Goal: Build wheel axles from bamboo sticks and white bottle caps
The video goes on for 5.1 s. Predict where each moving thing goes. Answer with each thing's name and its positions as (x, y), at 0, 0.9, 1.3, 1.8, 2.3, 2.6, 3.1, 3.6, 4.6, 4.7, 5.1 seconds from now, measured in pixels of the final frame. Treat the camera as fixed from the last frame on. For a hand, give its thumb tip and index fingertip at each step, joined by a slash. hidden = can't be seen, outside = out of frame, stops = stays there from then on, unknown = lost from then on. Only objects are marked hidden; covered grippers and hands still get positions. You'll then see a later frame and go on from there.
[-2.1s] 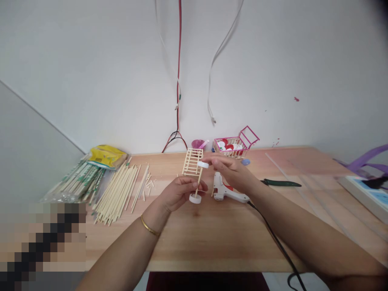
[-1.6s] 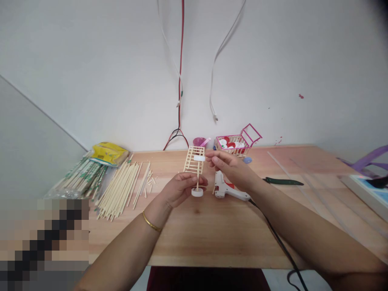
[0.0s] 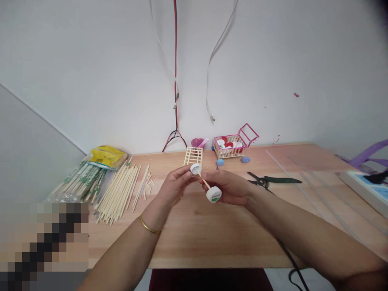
bamboo axle with two white bottle caps: (204, 181) (204, 182) (202, 195) (206, 207) stops
white hot glue gun: (221, 184) (221, 184) (221, 184) (221, 184) (221, 184) (221, 184) (227, 191) (242, 181) (231, 188) stops
left hand: (192, 173)/(195, 167) (192, 173)/(195, 167) (180, 164)/(183, 163) (177, 163)/(178, 166) (178, 164)/(179, 167) (179, 163)/(180, 168) (181, 165)/(182, 171) (184, 167)/(184, 174) (185, 167)/(185, 174) (185, 167)/(185, 174) (189, 170)/(187, 176)
right hand: (201, 175)/(202, 184) (200, 176)/(202, 185) (198, 192)/(203, 199) (206, 205)/(210, 210) (205, 202)/(208, 207) (210, 190)/(210, 194) (236, 199)/(235, 191) (249, 187)/(244, 179) (268, 185)/(268, 185) (267, 182)/(268, 182) (227, 201)/(229, 199)

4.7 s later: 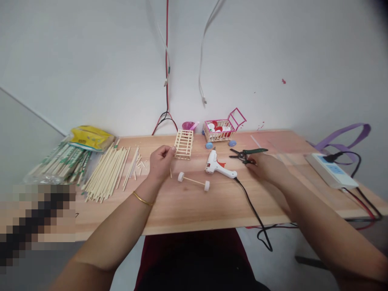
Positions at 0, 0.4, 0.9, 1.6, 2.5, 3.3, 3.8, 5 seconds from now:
bamboo axle with two white bottle caps: (194, 181) (194, 181) (192, 181) (196, 159) (191, 162) (182, 143) (183, 142) (191, 175)
left hand: (175, 148)/(175, 155) (179, 150)/(177, 156) (181, 151)/(179, 157) (188, 163)/(189, 153) (173, 146)/(174, 145) (166, 142)/(164, 139) (165, 142)/(163, 140) (168, 166)/(167, 169)
right hand: (248, 162)/(249, 162) (213, 177)/(215, 176) (195, 181)/(199, 183) (198, 160)/(200, 162) (193, 162)/(194, 164) (183, 145)/(186, 147) (184, 143)/(186, 145) (189, 173)/(195, 176)

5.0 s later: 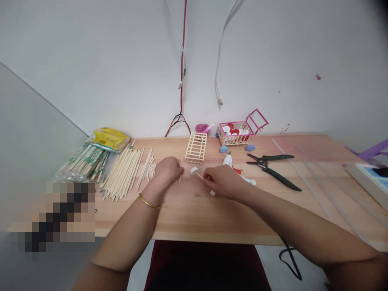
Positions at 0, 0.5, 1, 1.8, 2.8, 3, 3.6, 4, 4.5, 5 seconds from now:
short bamboo stick: (181, 170) (173, 158) (176, 151) (188, 156) (211, 169) (209, 168) (215, 167) stops
left hand: (180, 169)/(179, 172) (171, 159)/(171, 158) (180, 152)/(177, 153) (192, 159)/(189, 158) (187, 153)/(186, 157) (169, 144)/(167, 149) (162, 148)/(160, 151) (166, 151)/(165, 153) (167, 153)/(167, 155) (144, 156)/(139, 157)
right hand: (202, 178)/(209, 181) (211, 170)/(208, 172) (208, 177)/(209, 180) (207, 169)/(207, 174) (222, 178)/(222, 180) (220, 176)/(220, 178) (223, 174)/(218, 171) (221, 177)/(215, 173) (218, 175)/(216, 174) (218, 173)/(216, 171)

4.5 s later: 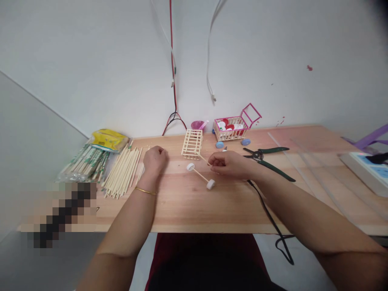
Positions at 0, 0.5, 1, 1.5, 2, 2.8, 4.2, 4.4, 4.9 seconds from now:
short bamboo stick: (208, 162) (209, 162) (208, 161) (200, 166) (199, 163) (194, 163) (199, 172) (210, 153) (205, 159)
long bamboo stick: hidden (132, 166) (156, 162) (199, 176) (199, 176) (202, 182) (201, 167) (216, 142) (206, 151)
left hand: (164, 151)/(164, 154) (142, 155)/(138, 156) (158, 146)/(159, 141) (201, 165)/(201, 163) (202, 163)/(198, 170) (195, 162)/(196, 165) (198, 186)/(202, 189) (205, 168)/(206, 172) (203, 155)/(207, 154)
right hand: (212, 169)/(211, 169) (212, 167)/(211, 166) (208, 166)/(208, 165) (202, 172)/(204, 175) (199, 175)/(198, 178) (200, 179)/(202, 187) (197, 183)/(199, 185) (206, 163)/(208, 167) (205, 158)/(208, 163)

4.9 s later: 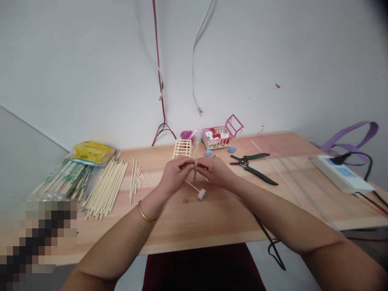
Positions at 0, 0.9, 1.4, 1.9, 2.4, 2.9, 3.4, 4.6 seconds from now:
dark green-handled cutters: (246, 162) (246, 162) (246, 162) (246, 162) (246, 162) (246, 162) (256, 167) (195, 164)
short bamboo stick: (195, 169) (193, 165) (194, 163) (185, 198) (159, 192) stops
long bamboo stick: (196, 160) (194, 156) (195, 154) (156, 142) (160, 149) (180, 157) (182, 152) (192, 156)
left hand: (192, 165)/(196, 164) (195, 163)/(196, 162) (196, 161)/(198, 160) (159, 144)/(159, 142) (163, 148)/(163, 146) (183, 159)/(183, 157) (182, 158)/(183, 158) (190, 164)/(185, 159)
right hand: (195, 167)/(198, 172) (193, 166)/(198, 172) (194, 164)/(197, 170) (183, 189)/(178, 178) (189, 177)/(187, 173) (252, 173)/(250, 152) (256, 174)/(251, 166) (204, 178)/(192, 161)

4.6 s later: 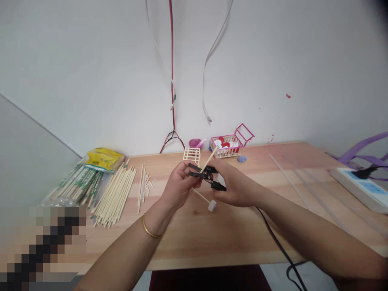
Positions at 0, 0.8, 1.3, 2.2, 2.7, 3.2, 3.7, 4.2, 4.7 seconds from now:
bamboo axle with two white bottle caps: (202, 197) (202, 197) (202, 197) (202, 197) (202, 197) (202, 197) (202, 197) (202, 196) (198, 184)
dark green-handled cutters: (208, 175) (211, 179) (210, 192) (210, 187) (237, 168) (269, 180) stops
long bamboo stick: (204, 167) (208, 171) (204, 191) (200, 187) (170, 172) (154, 193) (196, 179) (216, 171) (223, 167)
left hand: (202, 174)/(196, 168) (204, 180)/(201, 162) (205, 201)/(216, 183) (203, 195)/(210, 177) (170, 183)/(175, 174) (169, 182)/(167, 167) (190, 166)/(187, 164) (200, 184)/(204, 182) (202, 185)/(203, 186)
right hand: (217, 190)/(204, 172) (218, 191)/(204, 174) (218, 202)/(202, 192) (218, 203)/(202, 186) (238, 177)/(235, 167) (268, 185)/(272, 180) (233, 174)/(227, 170) (215, 174)/(212, 176) (218, 171)/(216, 169)

